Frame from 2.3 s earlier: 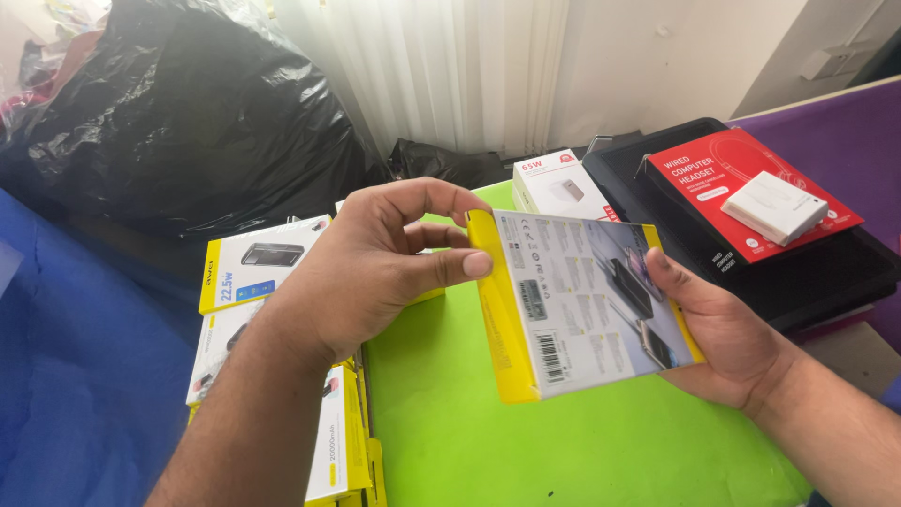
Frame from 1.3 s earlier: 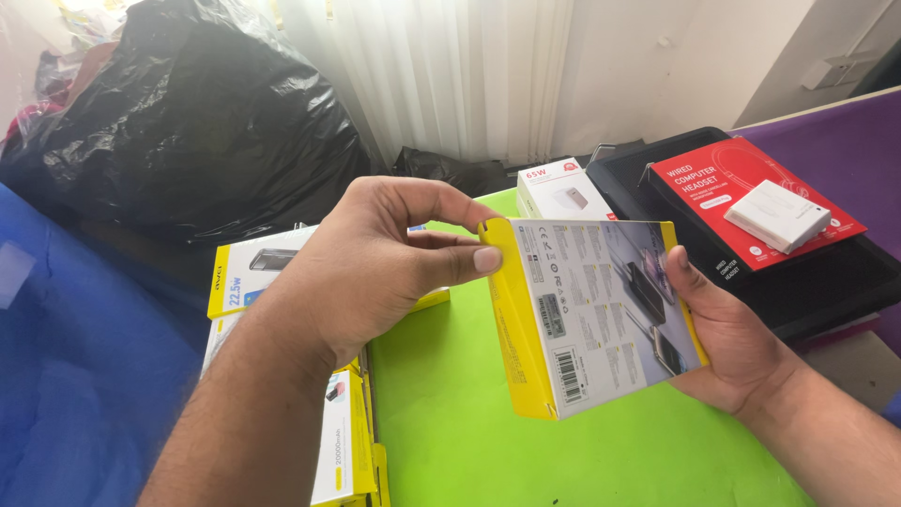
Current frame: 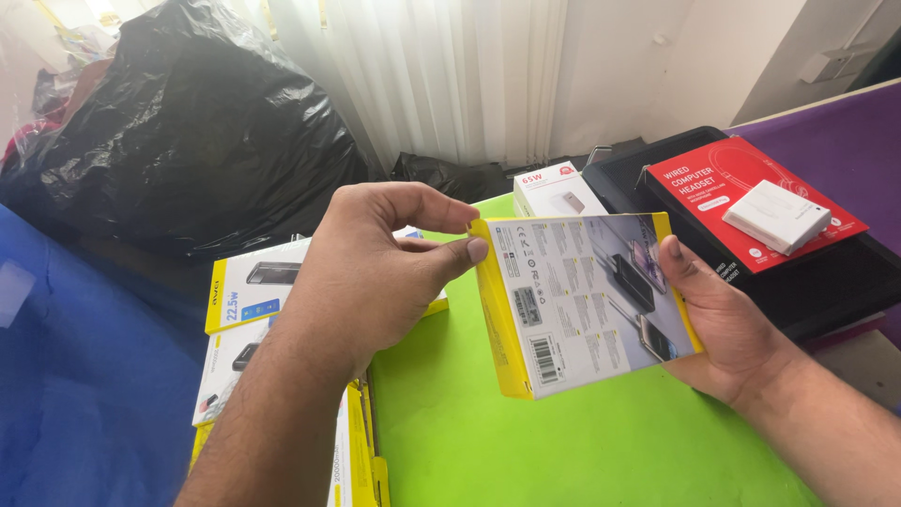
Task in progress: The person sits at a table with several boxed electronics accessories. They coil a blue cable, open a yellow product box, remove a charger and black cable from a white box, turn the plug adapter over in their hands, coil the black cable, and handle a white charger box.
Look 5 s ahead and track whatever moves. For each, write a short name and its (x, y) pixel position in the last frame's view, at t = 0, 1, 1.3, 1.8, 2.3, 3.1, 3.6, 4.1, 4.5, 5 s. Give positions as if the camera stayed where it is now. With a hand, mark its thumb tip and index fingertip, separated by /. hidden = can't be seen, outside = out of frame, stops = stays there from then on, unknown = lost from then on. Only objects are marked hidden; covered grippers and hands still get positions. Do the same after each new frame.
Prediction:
yellow and white power bank box: (584, 300) (569, 294) (570, 287) (527, 291) (480, 257) (498, 240) (481, 240) (480, 214) (488, 223) (480, 240)
left hand: (486, 241)/(477, 232) (481, 248)/(473, 217) (481, 238)/(472, 203) (421, 248)/(445, 245) (457, 268)/(377, 244) (435, 289)/(408, 240) (427, 312)/(425, 270) (422, 316)/(429, 272) (432, 321)/(429, 271) (435, 326)/(429, 272)
right hand: (670, 240)/(600, 253) (643, 234)/(590, 244) (638, 232)/(582, 241) (602, 263)/(563, 251) (535, 278)/(522, 261) (529, 263)/(527, 260) (500, 277)/(532, 255) (496, 247)/(529, 223) (518, 279)/(495, 242) (497, 290)/(498, 256)

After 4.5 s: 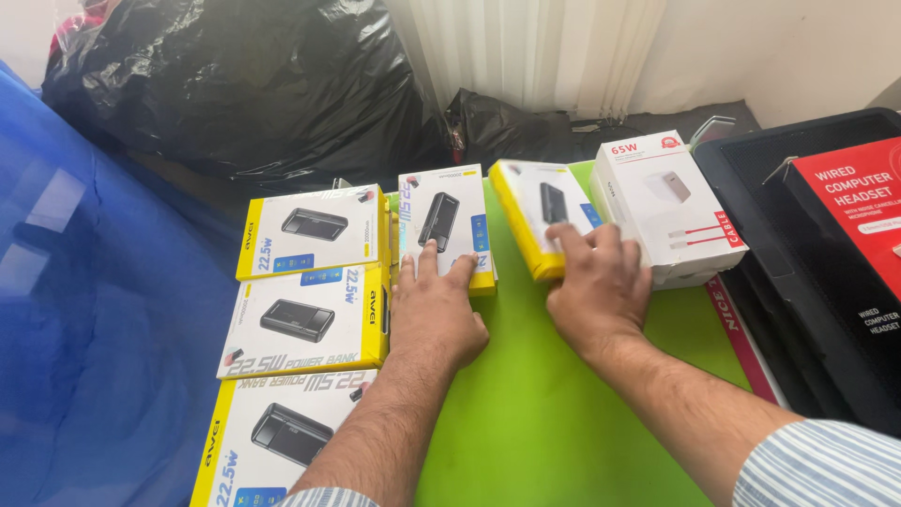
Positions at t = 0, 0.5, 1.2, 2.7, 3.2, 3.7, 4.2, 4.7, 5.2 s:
yellow and white power bank box: (546, 214) (532, 229) (525, 227) (519, 238) stops
white 65W charger box: (669, 203) (669, 203) (669, 203) (604, 397) (552, 463) (578, 472) (565, 483) (547, 495) (547, 490)
left hand: (465, 320)/(469, 261) (468, 327)/(468, 263) (466, 331)/(465, 257) (505, 402)/(472, 335) (495, 430)/(440, 377) (513, 469)/(460, 402) (463, 475)/(468, 420) (495, 505)/(454, 405) (481, 502)/(455, 403)
right hand: (572, 285)/(551, 238) (543, 291)/(549, 250) (525, 303)/(554, 245) (642, 462)/(680, 329) (628, 487)/(643, 384) (636, 441)/(625, 401) (653, 414)/(633, 400) (640, 462)/(618, 425) (631, 454)/(637, 401)

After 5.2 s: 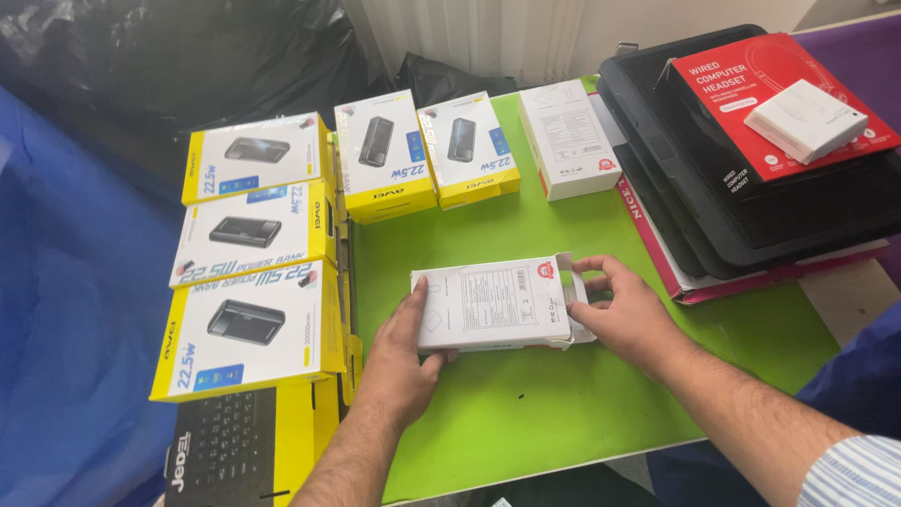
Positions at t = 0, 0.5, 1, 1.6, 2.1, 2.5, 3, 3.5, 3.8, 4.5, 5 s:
white 65W charger box: (493, 304) (490, 302) (487, 309) (528, 297) (562, 260) (518, 255) (483, 253) (447, 236) (493, 254) (506, 232) (506, 232)
black power cable: hidden hidden hidden hidden hidden hidden (555, 290) (658, 274) (636, 190) (558, 186) (509, 147)
left hand: (447, 356)/(421, 277) (451, 327)/(419, 283) (447, 331)/(417, 282) (493, 296)/(454, 264) (514, 260)/(467, 221) (464, 242)/(439, 217) (421, 219)/(418, 214) (393, 223)/(370, 211) (459, 254)/(423, 229) (558, 199)/(541, 189) (509, 145)/(489, 143)
right hand: (571, 306)/(576, 269) (578, 299)/(573, 291) (569, 321)/(544, 295) (579, 292)/(548, 277) (591, 256)/(545, 258) (551, 253)/(511, 252) (564, 270)/(498, 251) (685, 237)/(677, 227) (679, 162)/(645, 152) (572, 159)/(552, 153) (512, 126)/(499, 117)

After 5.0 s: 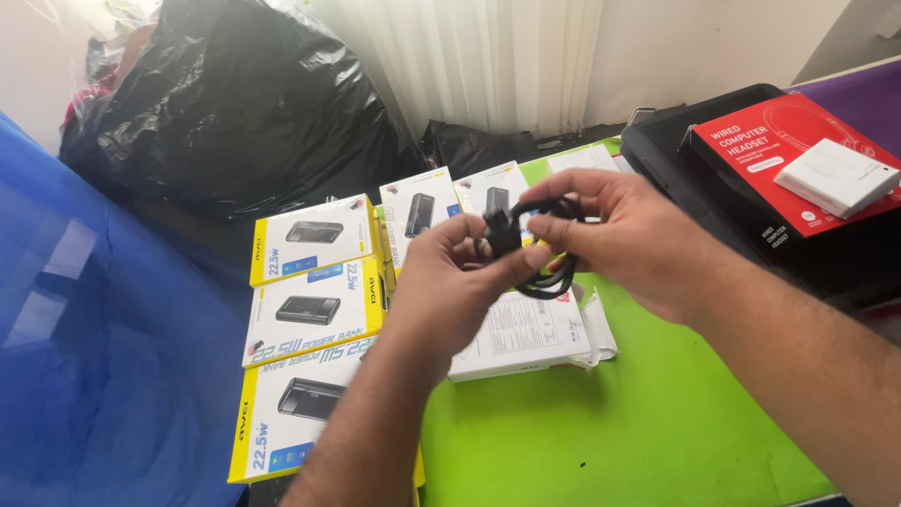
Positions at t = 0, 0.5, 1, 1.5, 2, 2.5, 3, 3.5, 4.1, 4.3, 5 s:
black power cable: (538, 245) (541, 222) (554, 212) (566, 226) (576, 247) (607, 263) (618, 255) (614, 240) (605, 225) (616, 211) (593, 247)
left hand: (539, 250)/(519, 241) (506, 198)/(508, 222) (537, 215)/(516, 159) (553, 223)/(556, 195) (571, 236)/(578, 203) (609, 280)/(615, 257) (599, 260)/(584, 256) (582, 231)/(594, 198) (534, 226)/(521, 195) (552, 256)/(519, 224) (598, 245)/(580, 218)
right hand: (539, 226)/(525, 215) (559, 204)/(539, 184) (589, 178)/(578, 171) (624, 186)/(615, 188) (626, 199)/(622, 208) (621, 246)/(607, 245) (632, 233)/(613, 243) (627, 220)/(612, 231) (658, 227)/(638, 222) (676, 209)/(655, 193) (648, 238)/(628, 234)

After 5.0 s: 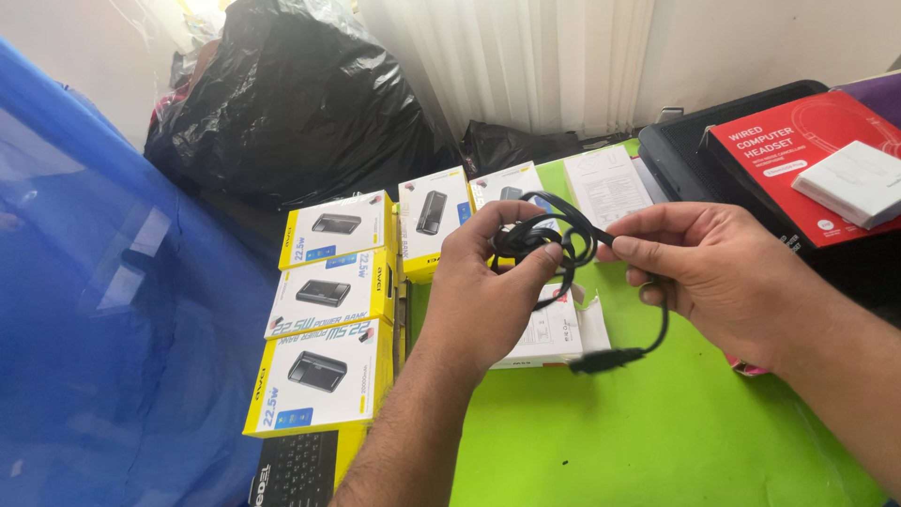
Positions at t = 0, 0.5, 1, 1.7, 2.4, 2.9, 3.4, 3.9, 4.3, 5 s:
black power cable: (560, 253) (560, 286) (563, 242) (583, 294) (582, 229) (548, 222) (550, 201) (537, 236) (549, 198) (575, 215)
left hand: (554, 252)/(543, 224) (547, 279)/(560, 253) (464, 263)/(470, 246) (486, 225)/(492, 243) (567, 231)/(539, 214) (522, 205)/(498, 174) (497, 197)/(506, 187) (488, 209)/(462, 211) (555, 208)/(523, 188) (449, 195)/(435, 177)
right hand: (620, 245)/(604, 241) (577, 245)/(564, 258) (608, 201)/(593, 210) (607, 269)/(588, 277) (606, 200)/(583, 203) (583, 220)/(581, 206) (585, 173)/(580, 195) (557, 206)/(555, 215) (578, 153)/(565, 185) (606, 172)/(604, 197)

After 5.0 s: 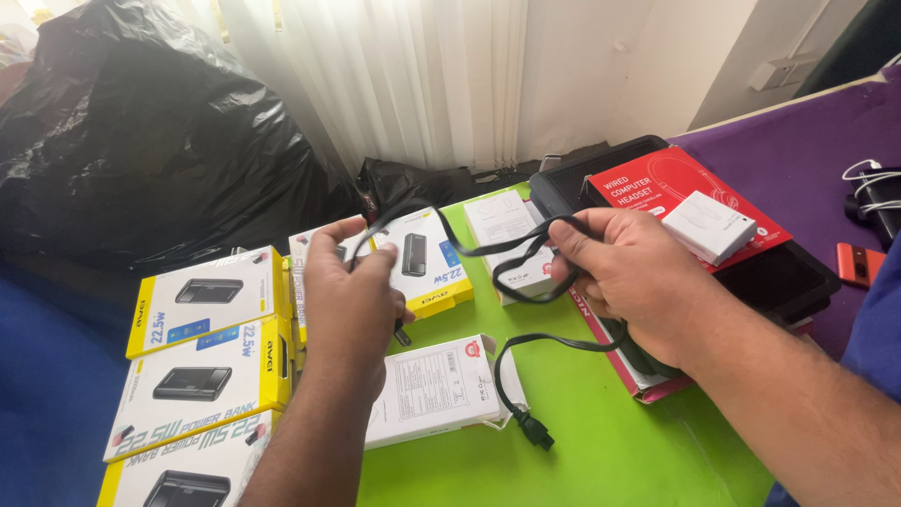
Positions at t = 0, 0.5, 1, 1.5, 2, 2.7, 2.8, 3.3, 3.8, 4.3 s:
black power cable: (524, 268) (522, 273) (534, 233) (484, 296) (510, 287) (548, 306) (554, 306) (568, 304) (537, 317) (488, 324)
left hand: (389, 248)/(370, 226) (473, 281)/(480, 315) (354, 290)/(359, 323) (436, 314)/(437, 326) (390, 316)/(386, 317) (493, 366)/(510, 400) (478, 348)/(500, 346) (513, 326)/(522, 337) (515, 288)/(488, 245) (484, 330)/(479, 289)
right hand: (553, 226)/(552, 250) (537, 206)/(531, 258) (651, 154)/(634, 188) (509, 297)/(511, 241) (514, 283)/(517, 283) (543, 302)/(544, 293) (554, 310)/(550, 300) (578, 300)/(540, 235) (527, 327)/(521, 316) (478, 324)/(483, 346)

